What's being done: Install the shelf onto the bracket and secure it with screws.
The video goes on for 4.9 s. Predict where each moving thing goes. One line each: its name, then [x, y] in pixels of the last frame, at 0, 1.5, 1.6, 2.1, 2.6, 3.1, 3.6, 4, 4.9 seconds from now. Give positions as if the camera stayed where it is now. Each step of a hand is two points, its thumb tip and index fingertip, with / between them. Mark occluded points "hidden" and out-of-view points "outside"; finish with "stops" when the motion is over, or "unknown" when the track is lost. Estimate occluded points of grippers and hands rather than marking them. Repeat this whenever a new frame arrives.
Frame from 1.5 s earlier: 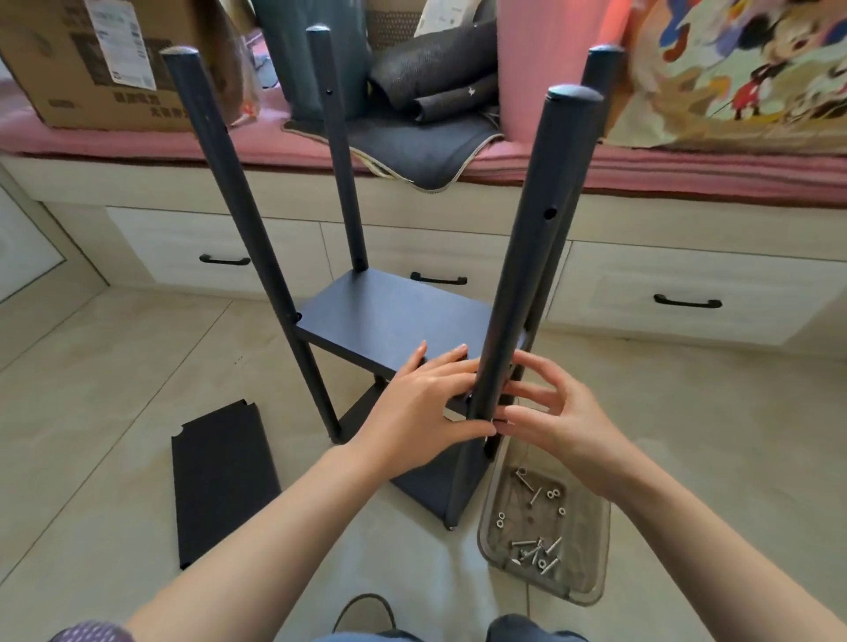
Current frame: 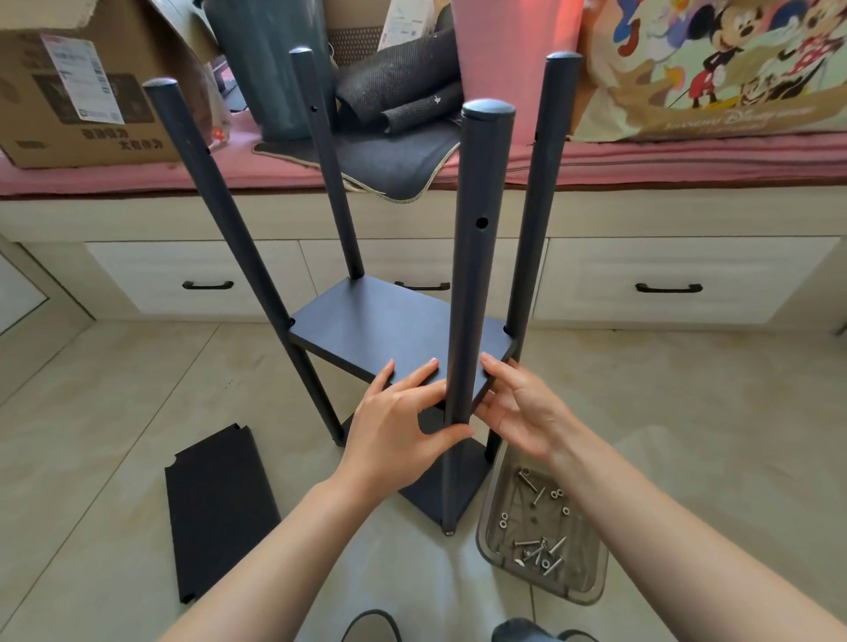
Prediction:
dark metal shelf rack: [400, 331] [428, 345] [426, 344] [416, 337] [352, 326] [231, 337] [136, 385] [123, 449] [123, 499]
left hand: [473, 424]/[469, 380] [480, 423]/[478, 384] [479, 422]/[475, 385] [473, 424]/[465, 373] [415, 382]/[404, 345] [272, 371]/[249, 334] [109, 425]/[112, 386] [95, 476]/[104, 447] [88, 553]/[109, 525]
right hand: [476, 356]/[459, 349] [525, 522]/[526, 513] [531, 511]/[534, 506] [517, 428]/[510, 433] [450, 410]/[440, 425] [354, 376]/[357, 394] [270, 381]/[273, 392] [240, 396]/[241, 407] [206, 450]/[222, 470]

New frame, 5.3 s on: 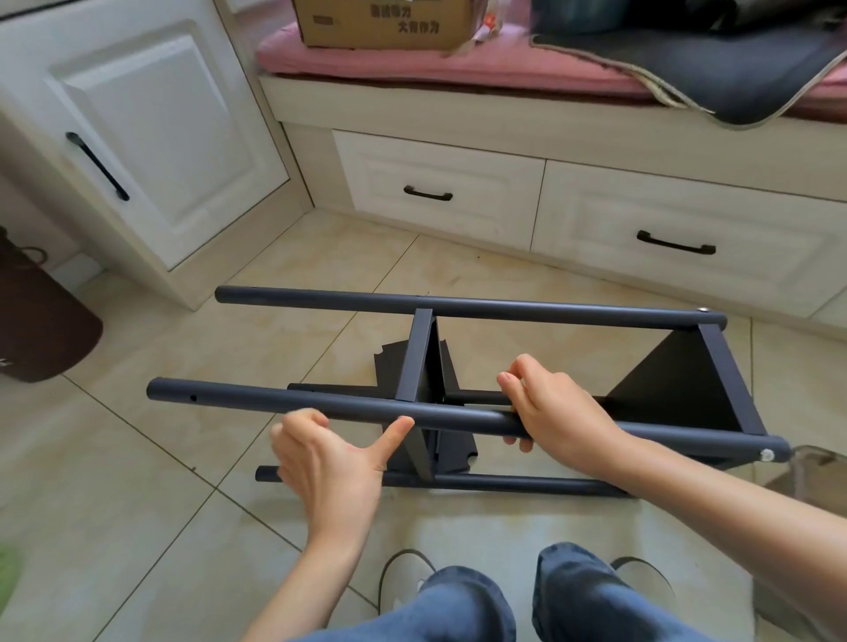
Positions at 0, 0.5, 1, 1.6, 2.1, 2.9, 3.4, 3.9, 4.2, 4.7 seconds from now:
dark metal shelf rack: [421, 387] [422, 384] [416, 381] [414, 381] [414, 380] [419, 368] stops
left hand: [409, 424]/[327, 421] [415, 425]/[414, 328] [412, 424]/[409, 351] [420, 426]/[399, 351] [425, 414]/[418, 359] [433, 419]/[435, 372] [426, 418]/[425, 370] [429, 420]/[429, 359] stops
right hand: [498, 371]/[505, 394] [496, 379]/[500, 389] [389, 324]/[413, 353] [388, 348]/[407, 356] [395, 351]/[414, 353] [467, 389]/[444, 393] [429, 393]/[427, 395] [421, 404]/[431, 401] [419, 407]/[426, 409] [421, 408]/[432, 417]

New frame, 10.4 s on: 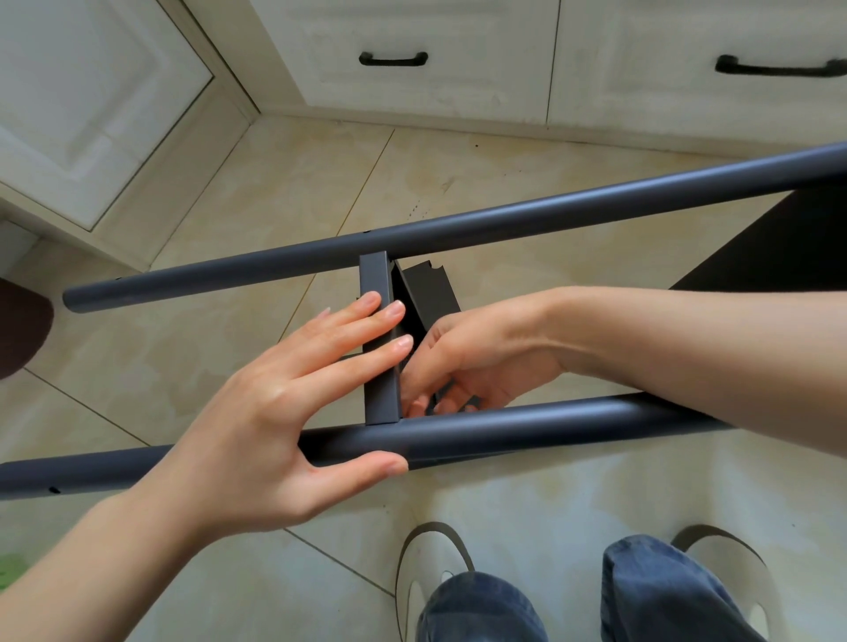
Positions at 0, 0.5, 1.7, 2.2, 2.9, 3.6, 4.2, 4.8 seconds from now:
dark metal shelf rack: [385, 352] [385, 352] [386, 352] [386, 352] [385, 355] [377, 399] [391, 369] [399, 232]
left hand: [407, 448]/[407, 333] [406, 450]/[407, 335] [408, 447]/[407, 334] [409, 447]/[407, 333] [406, 450]/[406, 333] [408, 468]/[384, 300] [408, 444]/[357, 429] [314, 249]/[330, 254]
right hand: [399, 408]/[412, 422] [398, 406]/[417, 423] [400, 410]/[414, 415] [401, 413]/[423, 432] [398, 405]/[421, 423] [488, 234]/[481, 247] [469, 226]/[444, 218] [621, 37]/outside

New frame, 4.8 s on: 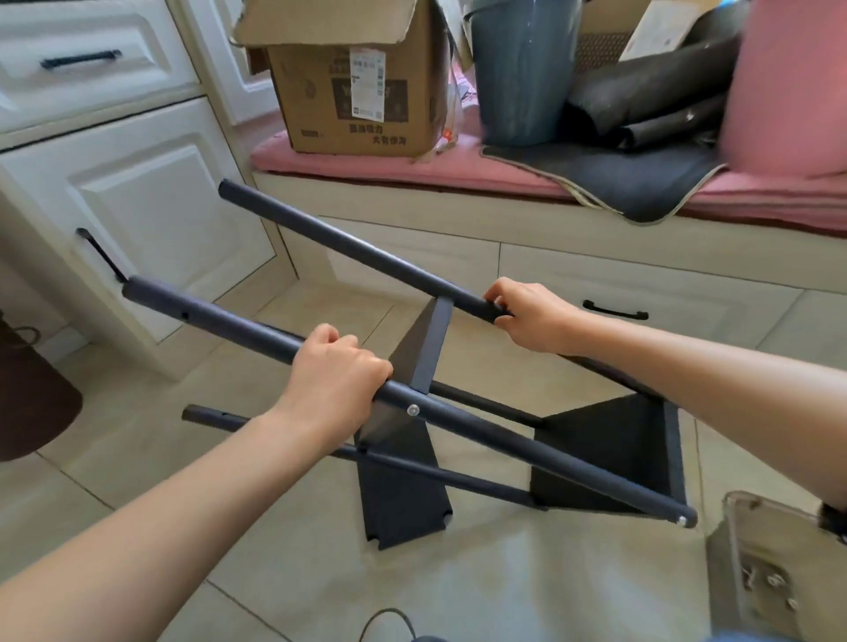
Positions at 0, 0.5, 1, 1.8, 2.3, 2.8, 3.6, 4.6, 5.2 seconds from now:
dark metal shelf rack: [410, 375] [523, 313] [612, 347] [621, 383] [594, 383] [599, 391] [597, 390] [605, 381] [595, 371]
left hand: [379, 377]/[384, 380] [465, 297]/[479, 300] [575, 340]/[519, 261] [555, 417]/[549, 388] [524, 427]/[527, 399] [569, 465]/[554, 479] [604, 429]/[604, 424] [620, 424]/[619, 418] [646, 450]/[636, 430]
right hand: [498, 317]/[487, 301] [618, 350]/[624, 328] [674, 431]/[688, 406] [654, 499]/[656, 469] [626, 504]/[622, 484] [707, 467]/[696, 424] [699, 380]/[710, 354] [715, 372]/[717, 336] [800, 520]/[799, 510]

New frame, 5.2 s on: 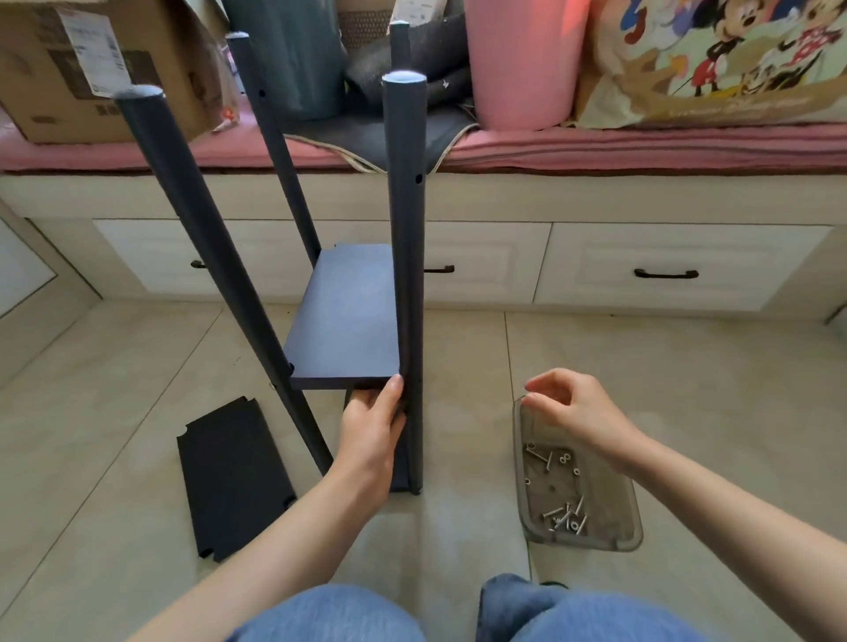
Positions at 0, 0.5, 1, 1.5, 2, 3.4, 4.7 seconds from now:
long silver screw: hidden hidden hidden [536, 449] [428, 393] [431, 398] [424, 394]
left hand: [395, 377]/[396, 362] [397, 379]/[403, 362] [398, 379]/[405, 365] [393, 376]/[404, 366] [379, 373]/[397, 369] stops
right hand: [523, 400]/[524, 393] [553, 498]/[549, 494] [548, 512]/[544, 506] [537, 456]/[544, 454] [431, 412]/[440, 407] [438, 416]/[444, 413] [425, 406]/[430, 404]

